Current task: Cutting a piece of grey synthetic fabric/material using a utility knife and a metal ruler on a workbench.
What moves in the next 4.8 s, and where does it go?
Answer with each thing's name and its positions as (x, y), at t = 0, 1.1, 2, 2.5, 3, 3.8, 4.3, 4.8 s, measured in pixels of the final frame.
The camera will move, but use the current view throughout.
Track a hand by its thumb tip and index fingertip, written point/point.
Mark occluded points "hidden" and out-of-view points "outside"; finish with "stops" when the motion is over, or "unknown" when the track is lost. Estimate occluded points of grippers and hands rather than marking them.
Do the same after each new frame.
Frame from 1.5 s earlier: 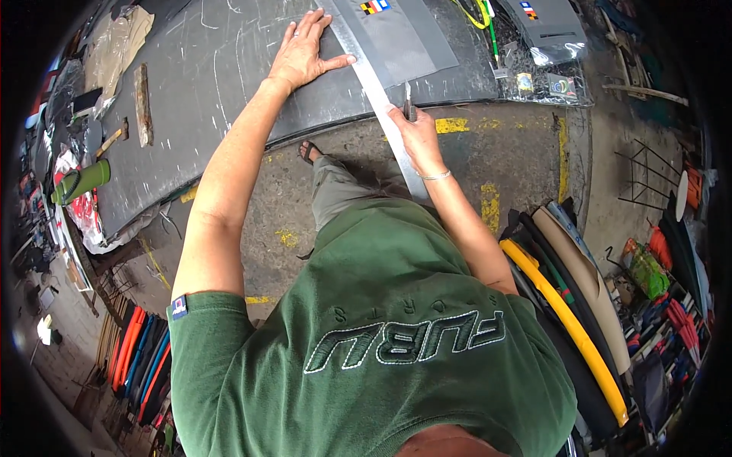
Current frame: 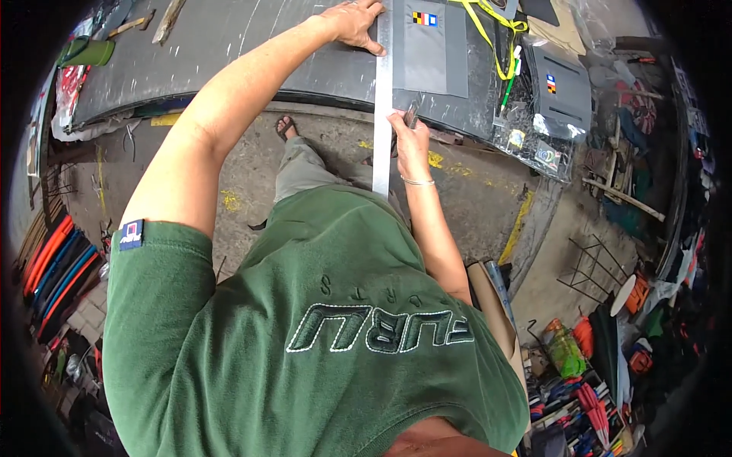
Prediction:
long metal ruler: (384, 66) (379, 66) (382, 76) (383, 76) (383, 76) (383, 76) (386, 82) (389, 84)
utility knife: (411, 118) (406, 116) (439, 144) (402, 35) (396, 32) (396, 32) (397, 34) (400, 65)
left hand: (378, 53)/(381, 6) (372, 54)/(378, 4) (378, 69)/(381, 17) (389, 73)/(393, 15) unknown
right hand: (393, 113)/(390, 111) (386, 113)/(385, 112) (426, 149)/(447, 129) (404, 52)/(414, 29) (404, 49)/(408, 26) (403, 46)/(406, 22) (407, 49)/(412, 27) (405, 83)/(409, 55)

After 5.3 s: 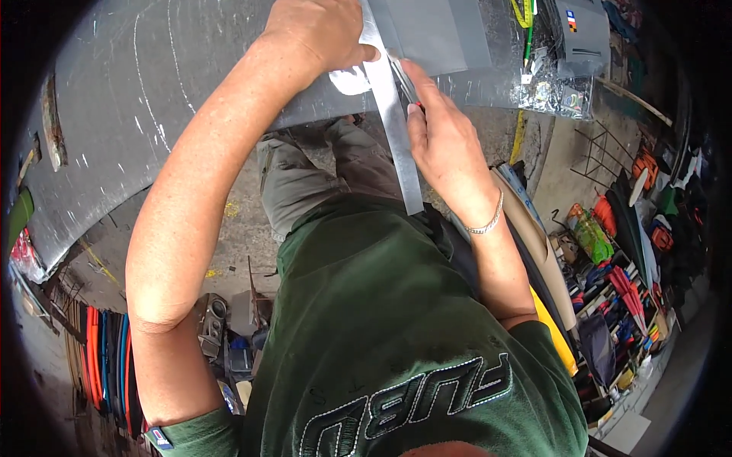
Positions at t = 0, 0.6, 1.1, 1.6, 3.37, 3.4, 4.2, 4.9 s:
long metal ruler: (376, 64) (378, 67) (381, 64) (380, 63) (382, 67) (376, 67) (379, 59) (383, 42)
utility knife: (406, 86) (531, 143) (560, 67) (399, 35) (393, 42) (384, 41) (395, 14) (497, 151)
left hand: (371, 37)/outside (369, 47)/outside (375, 50)/outside (373, 52)/outside (373, 55)/outside (369, 55)/outside (377, 55)/outside (387, 52)/outside
right hand: (421, 110)/(414, 65) (534, 159)/(545, 139) (563, 62)/(551, 46) outside outside outside outside (511, 165)/(518, 118)

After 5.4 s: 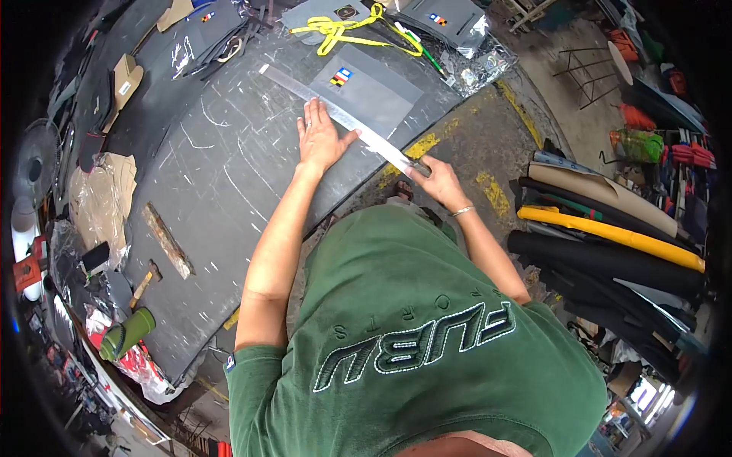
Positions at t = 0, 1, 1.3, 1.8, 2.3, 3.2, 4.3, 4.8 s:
long metal ruler: (358, 129) (457, 48) (443, 49) (404, 86) (335, 133) (340, 134) stops
utility knife: (419, 167) (508, 127) (481, 128) (462, 166) (406, 179) (406, 174) stops
grey fabric piece with flag patch: (364, 94) (352, 119) (344, 104) (357, 102) (369, 102) stops
left hand: (359, 130)/(321, 102) (316, 133)/(305, 138) (315, 134)/(299, 130) (344, 140)/(312, 114) (326, 134)/(290, 116) (340, 140)/(308, 109) stops
right hand: (415, 172)/(425, 170) (493, 119)/(489, 125) (466, 120)/(462, 131) (437, 158)/(443, 170) (401, 181)/(412, 178) (392, 171)/(399, 175) (392, 169)/(403, 171) (394, 169)/(404, 172)

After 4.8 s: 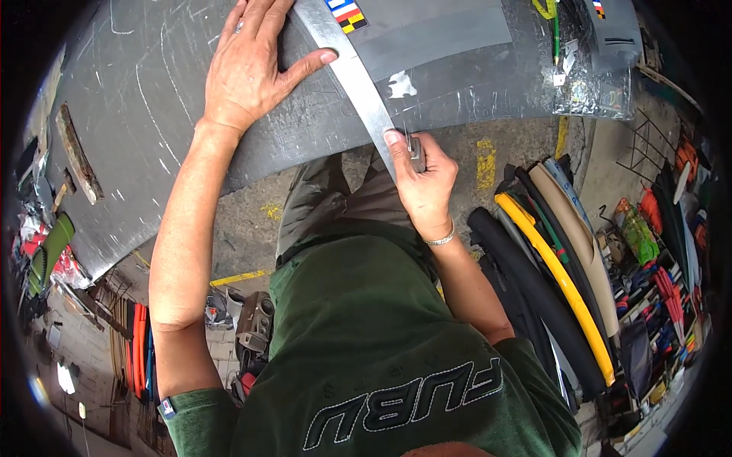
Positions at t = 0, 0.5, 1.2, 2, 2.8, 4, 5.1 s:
utility knife: (415, 151) (416, 154) (417, 161) (419, 165) (418, 166) (416, 140) (418, 142)
left hand: (332, 60)/outside (340, 60)/outside (340, 68)/outside (338, 70)/outside (340, 71)/outside (347, 51)/(301, 1) (349, 74)/(309, 3)
right hand: (394, 135)/(406, 143) (397, 138)/(410, 151) (395, 142)/(411, 154) (397, 146)/(410, 160) (392, 152)/(409, 159) (397, 130)/(408, 134) (398, 132)/(409, 142)

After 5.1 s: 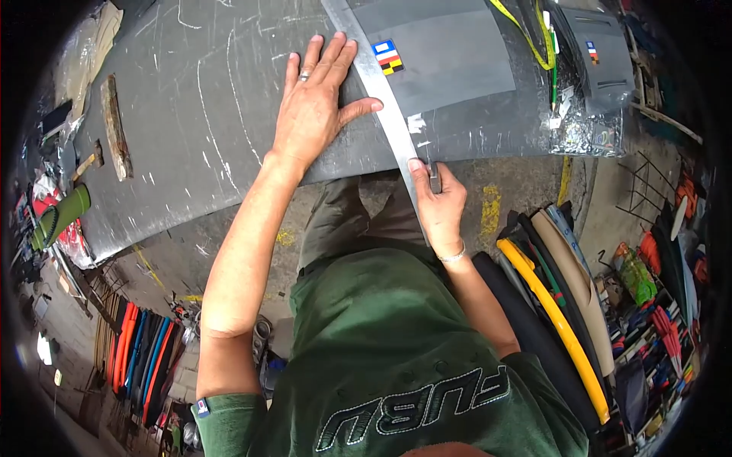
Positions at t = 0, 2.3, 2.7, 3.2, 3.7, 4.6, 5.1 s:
long metal ruler: (379, 91) (380, 95) (379, 90) (380, 93) (385, 102) (394, 109) (382, 93)
utility knife: (433, 175) (435, 174) (436, 178) (436, 178) (458, 170) (431, 139) (437, 160)
right hand: (417, 164)/(425, 175) (418, 162)/(429, 183) (421, 165)/(428, 182) (419, 165)/(429, 177) (446, 172)/(467, 145) (432, 158)/(436, 126) (424, 169)/(434, 174)

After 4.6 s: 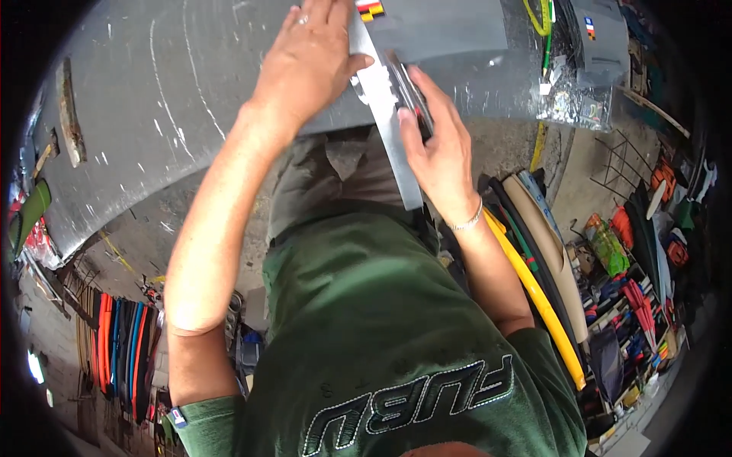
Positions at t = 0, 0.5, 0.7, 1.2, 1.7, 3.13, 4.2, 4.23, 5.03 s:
long metal ruler: (369, 63) (356, 47) (355, 42) (355, 42) (353, 42) (354, 44) (352, 44) (352, 46) (365, 60)
utility knife: (411, 96) (414, 120) (417, 115) (418, 119) (420, 120) (419, 120) (417, 116) (417, 117) (403, 96)
left hand: (365, 58)/outside (364, 52)/outside (333, 32)/outside (359, 50)/outside (367, 61)/outside (366, 63)/outside (368, 65)/outside (367, 67)/outside (362, 58)/outside
right hand: (411, 116)/(417, 81) (400, 128)/(410, 135) (400, 124)/(408, 129) (397, 125)/(405, 126) (398, 125)/(404, 126) (397, 128)/(402, 128) (395, 126)/(401, 126) (394, 125)/(400, 125) (413, 121)/(416, 77)

